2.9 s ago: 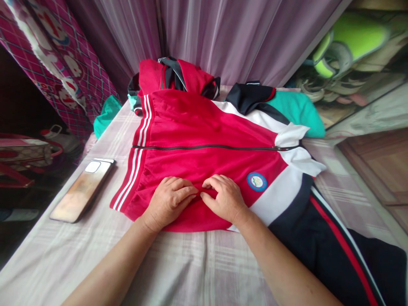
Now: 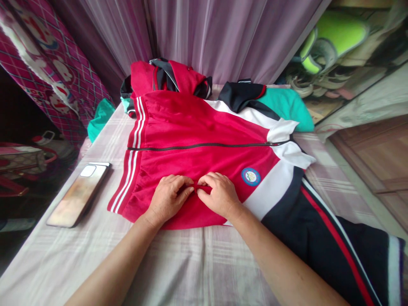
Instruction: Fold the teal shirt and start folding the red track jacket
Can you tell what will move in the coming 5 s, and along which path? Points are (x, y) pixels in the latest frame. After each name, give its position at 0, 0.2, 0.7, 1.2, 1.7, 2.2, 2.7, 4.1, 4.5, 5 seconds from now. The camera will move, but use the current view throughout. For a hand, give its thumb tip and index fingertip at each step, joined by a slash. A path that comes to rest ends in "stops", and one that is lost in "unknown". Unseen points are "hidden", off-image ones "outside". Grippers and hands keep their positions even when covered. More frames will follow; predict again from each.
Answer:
left hand: (191, 187)/(192, 185) (192, 191)/(197, 189) (191, 184)/(190, 185) (190, 182)/(190, 184) (191, 182)/(190, 185) (191, 182)/(191, 184) (190, 183)/(191, 184) (196, 193)/(198, 187) (193, 189)/(193, 189) (197, 196)/(199, 194)

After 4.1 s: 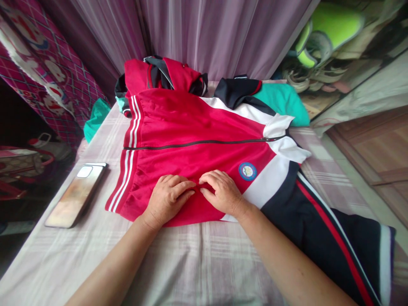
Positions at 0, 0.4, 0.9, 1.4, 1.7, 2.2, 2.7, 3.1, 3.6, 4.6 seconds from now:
left hand: (193, 190)/(195, 185) (190, 187)/(190, 186) (194, 193)/(196, 191) (193, 202)/(198, 192) (190, 202)/(196, 193) (193, 205)/(198, 192) (191, 205)/(197, 194) (178, 198)/(185, 183) (177, 201)/(183, 181) (178, 196)/(179, 174)
right hand: (203, 187)/(199, 186) (202, 187)/(200, 187) (202, 187)/(201, 190) (203, 186)/(201, 190) (204, 188)/(200, 189) (203, 189)/(200, 191) (202, 190)/(196, 189) (204, 195)/(196, 193) (202, 200)/(194, 192) (255, 162)/(257, 149)

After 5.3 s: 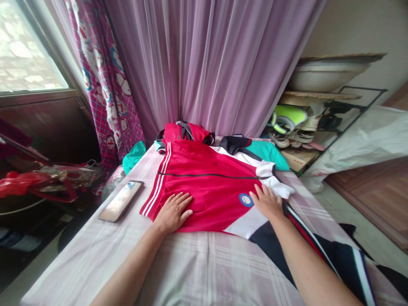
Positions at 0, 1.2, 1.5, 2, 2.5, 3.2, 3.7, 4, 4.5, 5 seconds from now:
red, white and navy track jacket: (208, 186) (211, 189) (211, 189) (211, 190) (212, 189) (213, 194) (215, 190) (213, 189) stops
left hand: (191, 210)/(192, 198) (162, 180)/(157, 181) (164, 181)/(159, 178) (166, 189)/(164, 188) (164, 222)/(171, 216) (169, 228)/(168, 226) (194, 203)/(191, 191) (191, 203)/(187, 190) (182, 201)/(176, 191) (165, 182)/(164, 179)
right hand: (253, 190)/(256, 183) (281, 184)/(285, 183) (263, 185)/(264, 178) (244, 209)/(242, 210) (254, 233)/(245, 236) (259, 244)/(256, 251) (230, 206)/(233, 194) (252, 207)/(252, 198) (229, 198)/(232, 187) (250, 205)/(254, 196)

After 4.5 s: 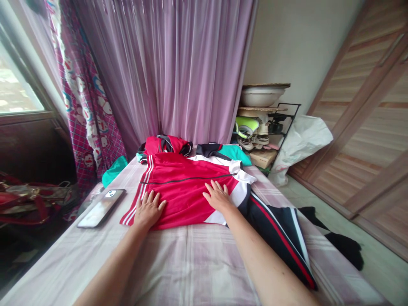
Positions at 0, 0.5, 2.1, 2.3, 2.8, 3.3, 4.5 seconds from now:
red, white and navy track jacket: (191, 190) (191, 190) (194, 194) (197, 196) (197, 196) (202, 194) (202, 194)
left hand: (164, 202)/(159, 194) (147, 186)/(146, 185) unknown
right hand: (205, 192)/(207, 183) (223, 195)/(227, 188) (224, 199)/(226, 191) (224, 198)/(227, 191) (224, 198)/(226, 191) (224, 200)/(226, 193) (225, 204)/(225, 195)

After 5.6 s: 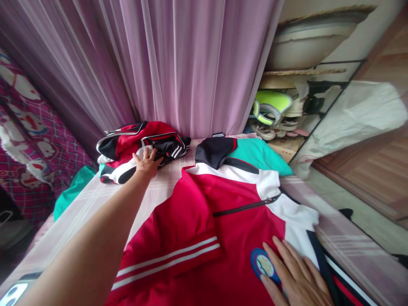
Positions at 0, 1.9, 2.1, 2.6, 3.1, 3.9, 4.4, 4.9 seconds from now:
red, white and navy track jacket: (215, 240) (193, 236) (194, 242) (196, 241) (194, 245) (190, 255) (196, 268) (199, 294)
right hand: (270, 282)/(257, 251) (262, 263)/(258, 238) (283, 228)/(277, 211) (287, 203)/(293, 209) (292, 207)/(298, 207) outside outside outside

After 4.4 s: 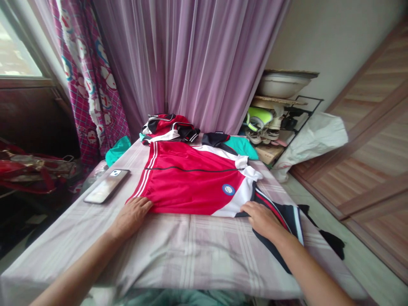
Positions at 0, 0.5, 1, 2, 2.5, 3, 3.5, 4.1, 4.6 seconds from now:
left hand: (147, 207)/(153, 207) (157, 202)/(159, 201) (176, 186)/(173, 177) (175, 186)/(175, 182) (176, 193)/(175, 187) (176, 193)/(175, 190) (174, 193)/(174, 187) (174, 194)/(174, 188) (174, 197)/(173, 189)
right hand: (255, 216)/(241, 213) (236, 212)/(230, 206) (207, 182)/(208, 175) (227, 182)/(229, 173) (234, 201)/(228, 198) (234, 201)/(229, 200) (235, 201)/(230, 202) (234, 202)/(232, 204) (238, 200)/(236, 205)

